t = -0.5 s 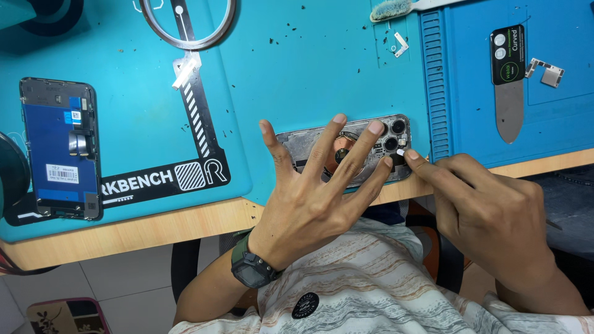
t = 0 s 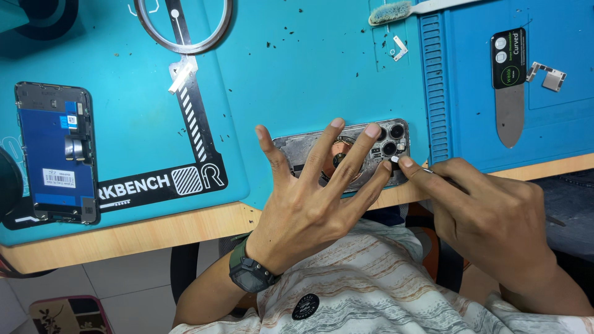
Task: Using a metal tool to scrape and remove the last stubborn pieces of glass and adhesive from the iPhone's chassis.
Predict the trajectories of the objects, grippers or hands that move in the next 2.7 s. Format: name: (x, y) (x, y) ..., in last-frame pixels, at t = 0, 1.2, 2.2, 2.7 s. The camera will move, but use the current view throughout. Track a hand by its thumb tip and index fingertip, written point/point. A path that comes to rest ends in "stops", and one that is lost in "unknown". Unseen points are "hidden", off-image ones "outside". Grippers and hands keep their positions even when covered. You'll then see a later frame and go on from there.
thin metal scraping tool: (425, 170) (412, 174) stops
left hand: (380, 182)/(393, 159) (374, 174)/(378, 169) (374, 176)/(382, 164) (374, 175)/(384, 165)
right hand: (430, 180)/(404, 166) (415, 182)/(387, 164) stops

